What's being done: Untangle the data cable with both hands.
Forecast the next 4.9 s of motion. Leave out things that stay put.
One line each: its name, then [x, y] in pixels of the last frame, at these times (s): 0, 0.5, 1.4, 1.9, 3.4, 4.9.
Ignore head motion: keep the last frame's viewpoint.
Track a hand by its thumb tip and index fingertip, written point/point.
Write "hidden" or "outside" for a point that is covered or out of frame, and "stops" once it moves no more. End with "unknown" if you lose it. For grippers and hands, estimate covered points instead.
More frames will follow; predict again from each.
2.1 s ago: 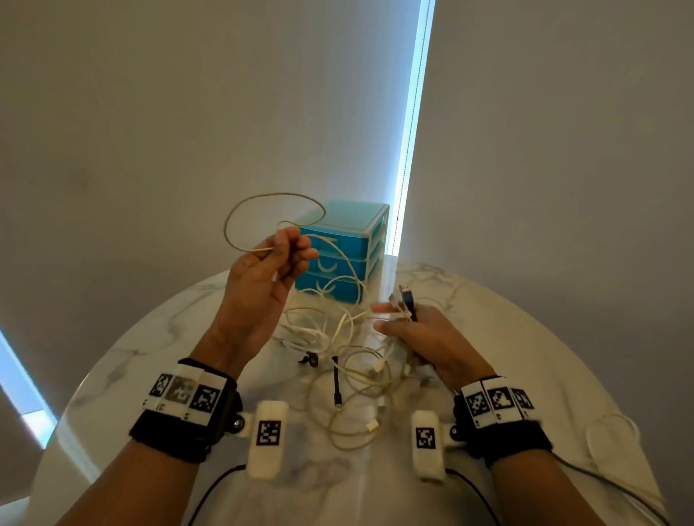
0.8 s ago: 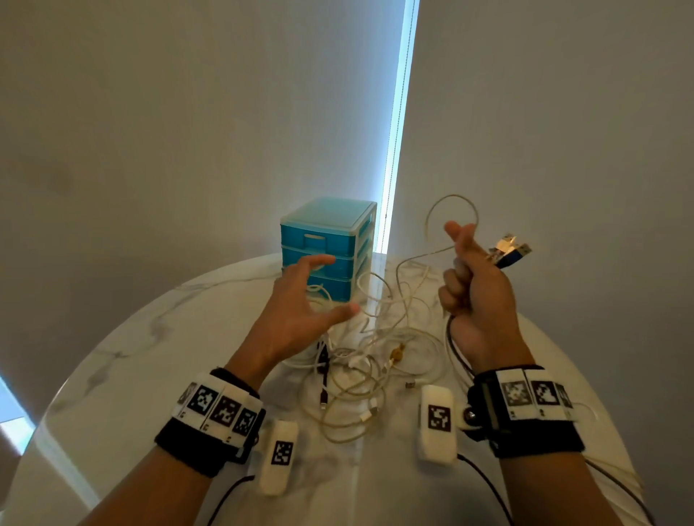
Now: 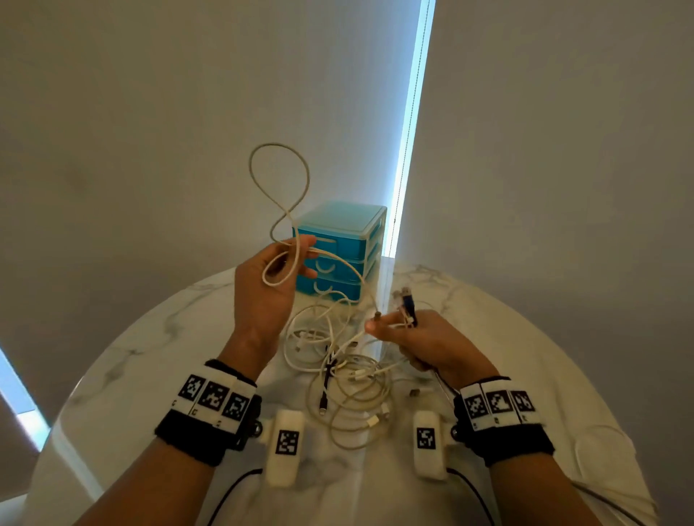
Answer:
bundle of USB cables: [408, 308] [468, 281] [447, 261] [427, 268] [577, 245] [384, 279]
white cable with yellow plug: [286, 226] [321, 235] [367, 296] [365, 305] hidden hidden
left hand: [299, 241]/[310, 238] [281, 253]/[283, 252] [372, 287]/[380, 298] [380, 287]/[388, 297] [348, 272]/[349, 251] [379, 224]/[364, 247]
right hand: [369, 322]/[372, 328] [444, 264]/[424, 280] [404, 258]/[399, 284] [408, 251]/[385, 276] [539, 244]/[581, 240] [354, 298]/[381, 304]

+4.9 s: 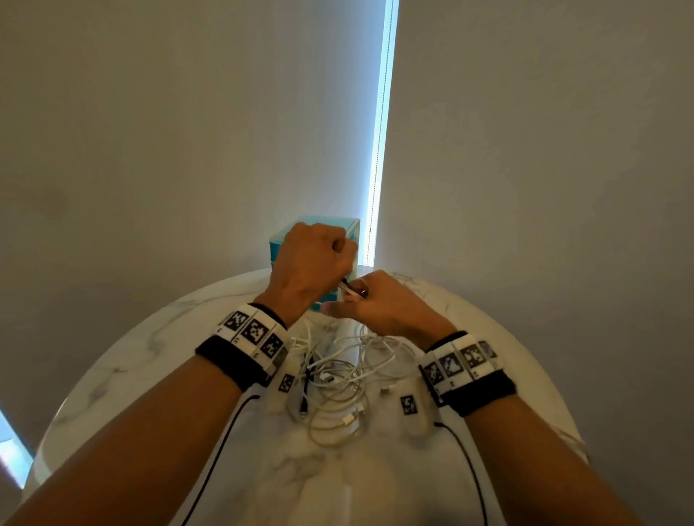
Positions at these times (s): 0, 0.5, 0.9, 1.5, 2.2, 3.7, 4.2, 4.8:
bundle of USB cables: [351, 289] [391, 215] [433, 210] [390, 277] [415, 267] [491, 292] [461, 280] [500, 297]
tangle of white cables: [336, 382] [336, 382] [336, 382] [336, 382] [336, 382] [340, 371] [335, 362] [335, 362]
thin white USB cable: hidden hidden hidden hidden hidden [414, 283] [392, 282] [375, 291]
left hand: [346, 239]/[331, 261] [249, 159]/[239, 187] [283, 154]/[273, 183] [367, 206]/[357, 234] [337, 275]/[324, 281] [339, 351]/[335, 352] [354, 325]/[352, 305] [297, 295]/[297, 298]
right hand: [326, 307]/[350, 312] [511, 224]/[543, 239] [590, 200]/[598, 215] [379, 256]/[366, 257] [402, 251]/[372, 285] [446, 261]/[450, 272] [413, 261]/[426, 281] [457, 268]/[469, 282]

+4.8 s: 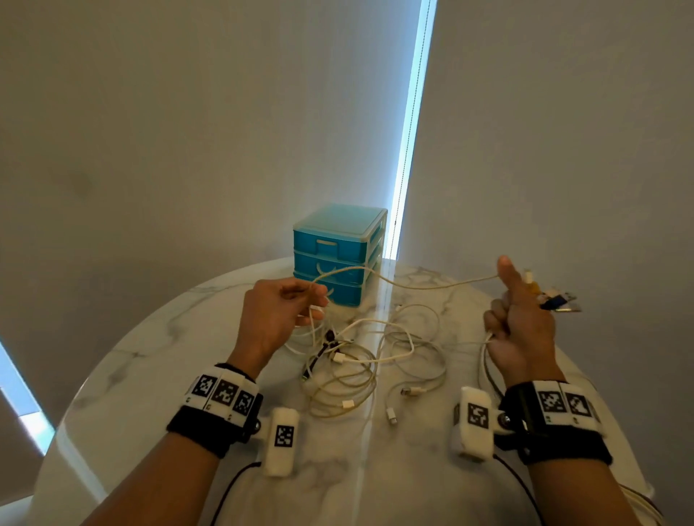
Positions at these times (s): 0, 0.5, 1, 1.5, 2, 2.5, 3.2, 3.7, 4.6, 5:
bundle of USB cables: [551, 299] [622, 302] [428, 291] [401, 298] [384, 316] [528, 279] [503, 259] [471, 267] [481, 270] [500, 274]
tangle of white cables: [360, 360] [361, 351] [345, 363] [345, 363] [345, 363] [345, 363] [352, 357] [335, 353] [348, 371] [358, 378]
thin white USB cable: [407, 285] [464, 307] [352, 249] [380, 269] [380, 274] [380, 261] hidden hidden hidden hidden
white cable with black tie: hidden hidden hidden hidden hidden hidden hidden [377, 264] [402, 277] [414, 274]
left hand: [323, 287]/[322, 290] [360, 331]/[361, 333] [350, 281]/[316, 241] [370, 289]/[370, 288] [373, 293]/[376, 286] [368, 353]/[350, 314] [346, 359]/[342, 350] [349, 311]/[348, 316] [356, 314]/[351, 306] [371, 333]/[382, 312]
right hand: [501, 264]/[514, 281] [572, 246]/[570, 274] [377, 293]/[391, 305] [356, 309]/[372, 313] [360, 312]/[368, 317] [513, 245]/[466, 285] [469, 235]/[440, 283] [435, 253]/[416, 265] [433, 246]/[425, 252] [467, 244]/[442, 240]

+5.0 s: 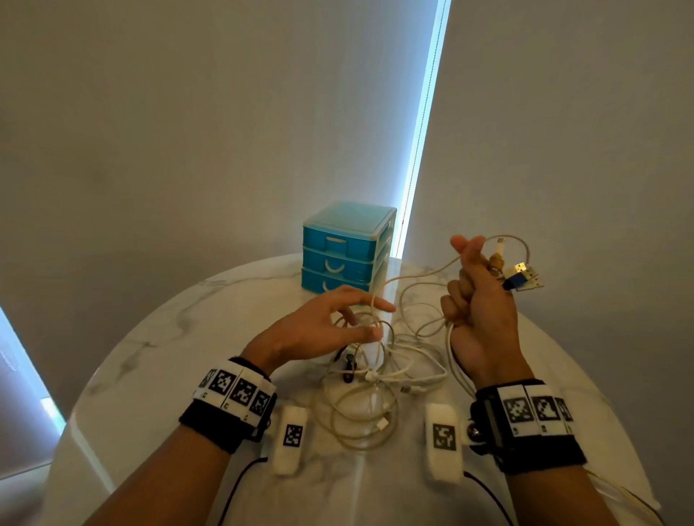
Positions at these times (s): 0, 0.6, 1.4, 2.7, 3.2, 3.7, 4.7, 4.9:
bundle of USB cables: [512, 277] [408, 298] [512, 290] [502, 276] [457, 285] [592, 255] [444, 286] [450, 284]
tangle of white cables: [372, 374] [355, 372] [372, 367] [392, 364] stops
white cable with black tie: [425, 273] [388, 264] [401, 290] [406, 261] [385, 261] [692, 302] hidden hidden
left hand: [380, 331]/[391, 310] [340, 269]/[346, 269] [328, 311]/[332, 306] [384, 242]/[405, 242] [382, 249]/[385, 268] [361, 243]/[365, 267] [478, 285]/[465, 273] [470, 276]/[466, 264]
right hand: [480, 245]/[454, 241] [365, 298]/[365, 298] [460, 271]/[467, 276] [461, 259]/[461, 286] [415, 295]/[404, 307] [571, 250]/[558, 271] [415, 291]/[424, 310] [423, 285]/[423, 304]

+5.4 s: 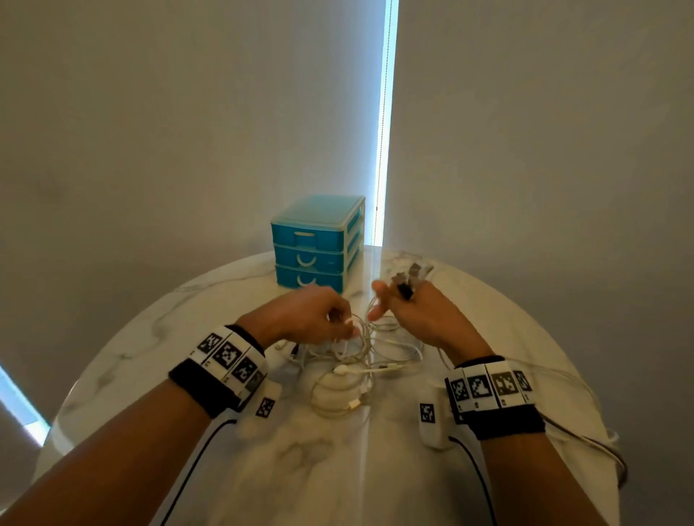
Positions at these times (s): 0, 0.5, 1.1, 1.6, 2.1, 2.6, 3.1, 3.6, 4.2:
bundle of USB cables: [408, 282] [379, 321] [401, 289] [404, 273] [390, 285] [381, 281] [437, 284] [442, 268] [414, 286]
tangle of white cables: [349, 358] [327, 350] [321, 345] [333, 314] [349, 322] [340, 337] [359, 333] [358, 353] [358, 353]
thick white USB cable: [352, 367] [326, 287] [321, 234] [312, 199] [316, 171] [315, 182] [203, 178] [277, 156] [391, 273]
left hand: [362, 333]/[346, 331] [319, 261]/[314, 275] [303, 181]/[315, 194] [290, 139]/[307, 138] [271, 95]/[299, 109] [269, 107]/[301, 117] [58, 54]/[92, 57] [204, 135]/[227, 133] [369, 229]/[386, 250]
right hand: [374, 278]/[370, 314] [362, 377]/[362, 368] [363, 309]/[384, 319] [367, 274]/[379, 298] [352, 285]/[369, 310] [341, 282]/[345, 297] [401, 297]/[408, 305] [390, 273]/[409, 282] [420, 253]/[377, 266]

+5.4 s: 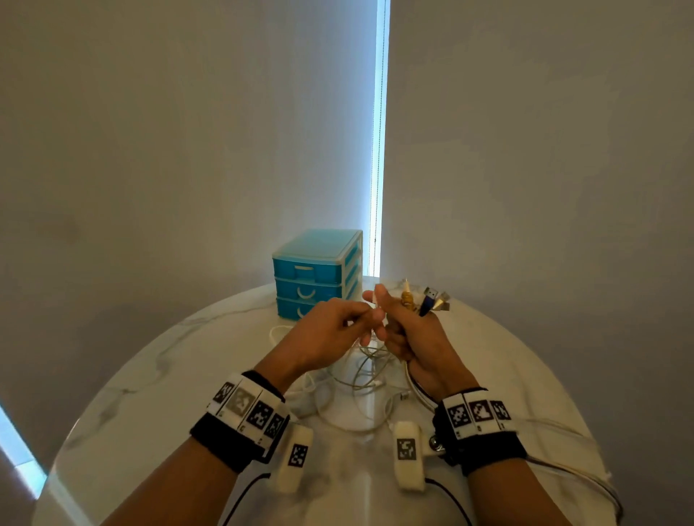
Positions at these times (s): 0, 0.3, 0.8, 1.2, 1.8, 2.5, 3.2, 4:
bundle of USB cables: [425, 302] [445, 300] [443, 291] [365, 325] [453, 293] [371, 320] [421, 300] [477, 321]
thick white USB cable: [374, 309] [398, 321] [306, 324] [330, 303] [431, 269] [336, 302] [342, 314] hidden
left hand: [381, 310]/[379, 337] [371, 333]/[365, 322] [305, 273]/[312, 266] [346, 259]/[364, 249] [356, 378]/[364, 338] [328, 261]/[344, 268] [325, 368]/[328, 368] [349, 330]/[348, 353]
right hand: [383, 289]/[370, 303] [426, 281]/[407, 298] [396, 280]/[402, 293] [315, 339]/[323, 323] [424, 268]/[411, 272] [319, 342]/[329, 334] [376, 316]/[378, 322] [463, 332]/[468, 347]

